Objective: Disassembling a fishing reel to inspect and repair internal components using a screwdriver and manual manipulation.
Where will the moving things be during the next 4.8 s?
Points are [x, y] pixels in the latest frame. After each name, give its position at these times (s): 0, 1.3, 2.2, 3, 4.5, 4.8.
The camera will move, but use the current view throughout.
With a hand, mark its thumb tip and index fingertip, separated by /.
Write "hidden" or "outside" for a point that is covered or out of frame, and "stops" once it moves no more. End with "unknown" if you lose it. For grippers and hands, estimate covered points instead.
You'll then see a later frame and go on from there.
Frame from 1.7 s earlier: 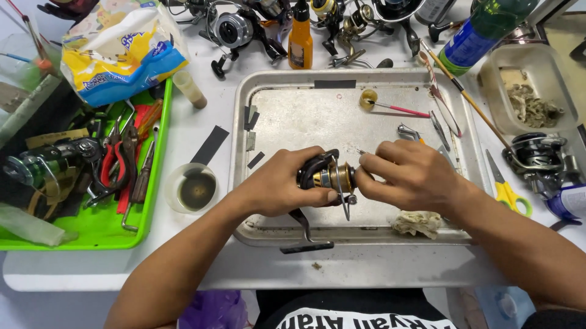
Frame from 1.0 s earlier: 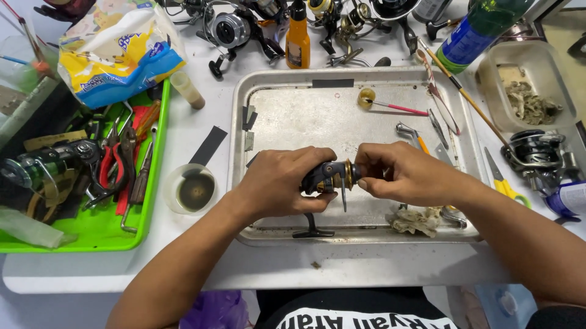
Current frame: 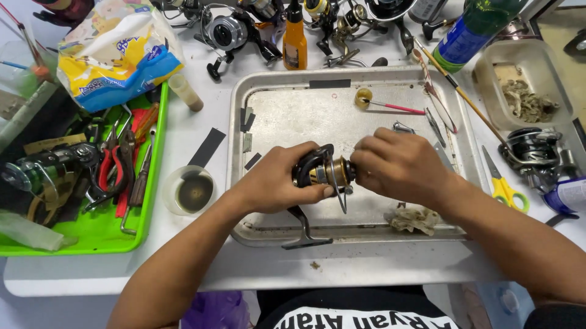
black and gold fishing reel: [322, 173] [323, 176] [322, 173] [327, 178] [315, 161] [311, 156]
round dark drag knob: [352, 171] [351, 173] [355, 168] [357, 172] [385, 142] [374, 154]
left hand: [330, 191]/[327, 164] [331, 189]/[328, 172] [328, 191]/[329, 153] [330, 196]/[336, 159] [325, 180]/[319, 141] [322, 174]/[316, 137]
right hand: [353, 161]/[357, 161] [354, 169]/[354, 171] [360, 177]/[365, 178] [356, 175]/[367, 181] [385, 149]/[388, 126] [377, 167]/[377, 138]

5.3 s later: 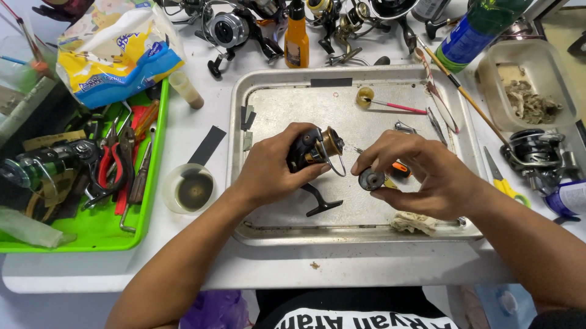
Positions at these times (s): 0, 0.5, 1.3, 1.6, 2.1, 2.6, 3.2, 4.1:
black and gold fishing reel: [311, 150] [301, 135] [290, 124] stops
round dark drag knob: [371, 179] [356, 192] [348, 185] [345, 164] [344, 166] [341, 167] [338, 164] [340, 168]
left hand: [325, 168]/[317, 127] [315, 152]/[300, 119] [299, 135]/[277, 102] [298, 140]/[271, 98] [338, 174]/[341, 166] [339, 175]/[338, 165] [337, 168]/[337, 168] [339, 179]/[340, 171]
right hand: [367, 192]/[370, 170] [352, 207]/[348, 182] [341, 198]/[338, 179] [342, 173]/[342, 162] [344, 178]/[348, 151] [350, 170]/[348, 167] [350, 162]/[351, 175] [346, 161]/[356, 182]

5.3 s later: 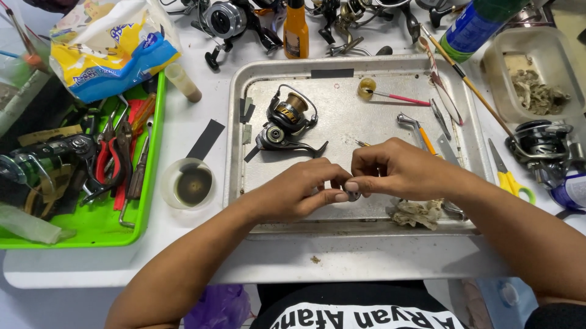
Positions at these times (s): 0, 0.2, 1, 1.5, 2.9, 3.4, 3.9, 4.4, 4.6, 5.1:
round dark drag knob: [353, 193] [353, 199] [349, 200] [343, 168] [348, 177] [348, 184] [351, 188] [343, 175] [340, 170] [335, 166]
small brass-colored blade: [392, 179] [392, 179] [392, 179] [392, 179] [353, 156] [347, 175] [349, 182] [370, 167] [359, 189] [350, 195]
small black and orange screwdriver: [363, 144] [363, 144] [363, 144] [363, 144] [363, 144] [363, 144] [363, 144] [363, 144] [363, 144] [376, 154]
left hand: [349, 195]/[352, 190] [346, 199]/[350, 200] [343, 195]/[349, 201] [332, 173]/[344, 167] [338, 182]/[350, 174] [343, 185]/[349, 185] [345, 187]/[349, 185] [335, 177]/[342, 174] [334, 176]/[342, 167] [335, 180]/[335, 149]
right hand: [348, 186]/[360, 189] [353, 193]/[364, 201] [353, 192]/[360, 203] [391, 171]/[395, 167] [368, 161]/[356, 137] [353, 174]/[357, 168] [348, 176]/[354, 173] [372, 165]/[377, 162] [366, 183]/[368, 177] [385, 164]/[391, 152]

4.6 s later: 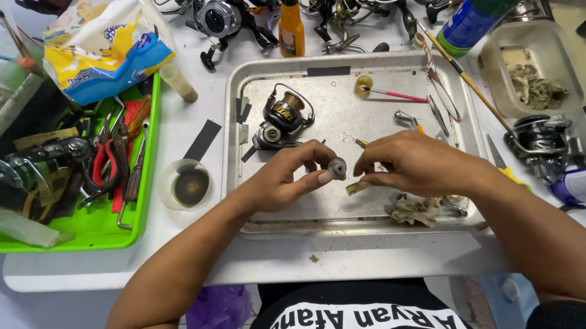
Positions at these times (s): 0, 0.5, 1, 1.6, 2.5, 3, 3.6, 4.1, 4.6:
round dark drag knob: [337, 168] [332, 165] [323, 149] [325, 149] [324, 150] [320, 148] [313, 146] stops
yellow and white screwdriver: [420, 130] [420, 130] [420, 130] [448, 169] [405, 156] [400, 158] [347, 160] [346, 160] [359, 165]
small black and orange screwdriver: [362, 143] [373, 152] [358, 153] stops
left hand: [330, 174]/[338, 165] [331, 178]/[331, 148] [324, 162]/[330, 132] [323, 162]/[332, 140] [317, 159]/[340, 140] [317, 157]/[340, 139] [309, 155]/[317, 140] [307, 157]/[311, 142] [307, 158]/[308, 143]
right hand: [363, 181]/[366, 175] [383, 162]/[389, 149] [426, 120]/[433, 123] [435, 164]/[454, 171] [401, 168]/[398, 150] [390, 172]/[394, 151] [366, 181]/[349, 153] [363, 181]/[343, 154] [376, 157]/[338, 147]

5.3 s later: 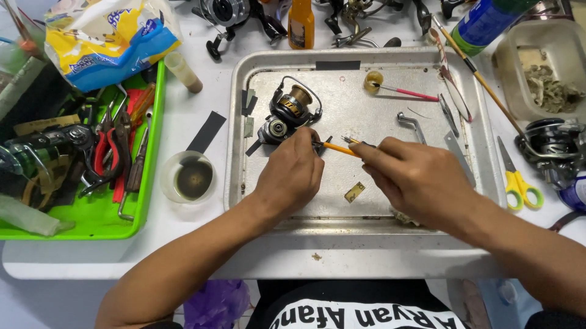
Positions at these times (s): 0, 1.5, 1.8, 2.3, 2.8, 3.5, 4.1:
yellow and white screwdriver: [353, 152] [385, 147] [386, 145] [391, 145] [393, 144] [399, 136] [411, 124]
left hand: [313, 155]/[315, 142] [323, 150]/[324, 150] [325, 151]/[325, 152] [328, 154]/[329, 157] [329, 153]/[330, 154] [333, 156]/[334, 159] [336, 158]/[334, 166]
right hand: [369, 167]/[353, 151] [398, 160]/[395, 128] [402, 149]/[410, 118] [411, 148]/[403, 118] [413, 161]/[409, 115] [411, 154]/[418, 108] [431, 133]/[432, 109]

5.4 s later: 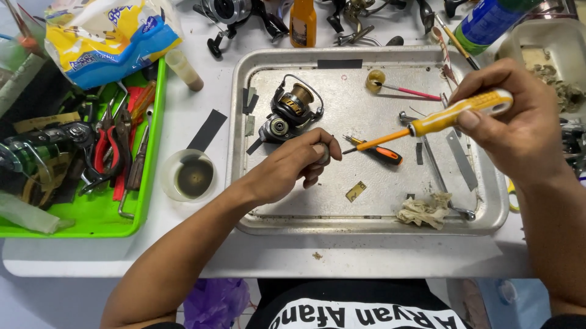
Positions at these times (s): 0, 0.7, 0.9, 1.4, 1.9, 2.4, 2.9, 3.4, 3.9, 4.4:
yellow and white screwdriver: [436, 121] [413, 147] [413, 150] [410, 151] [405, 156] [388, 164] [376, 164] [379, 165] [382, 165] [386, 152]
left hand: [322, 148]/[338, 159] [328, 153]/[338, 162] [328, 154]/[338, 163] [328, 155]/[337, 164] [328, 157]/[337, 164] [320, 146]/[329, 154] [315, 144]/[322, 153] stops
right hand: [457, 114]/[463, 93] [431, 147]/[437, 126] [429, 150]/[436, 129] [426, 152]/[433, 131] [415, 163]/[426, 141] [402, 169]/[399, 156] [391, 174]/[385, 159] [396, 173]/[390, 153] [400, 180]/[404, 154] [415, 142]/[410, 117]

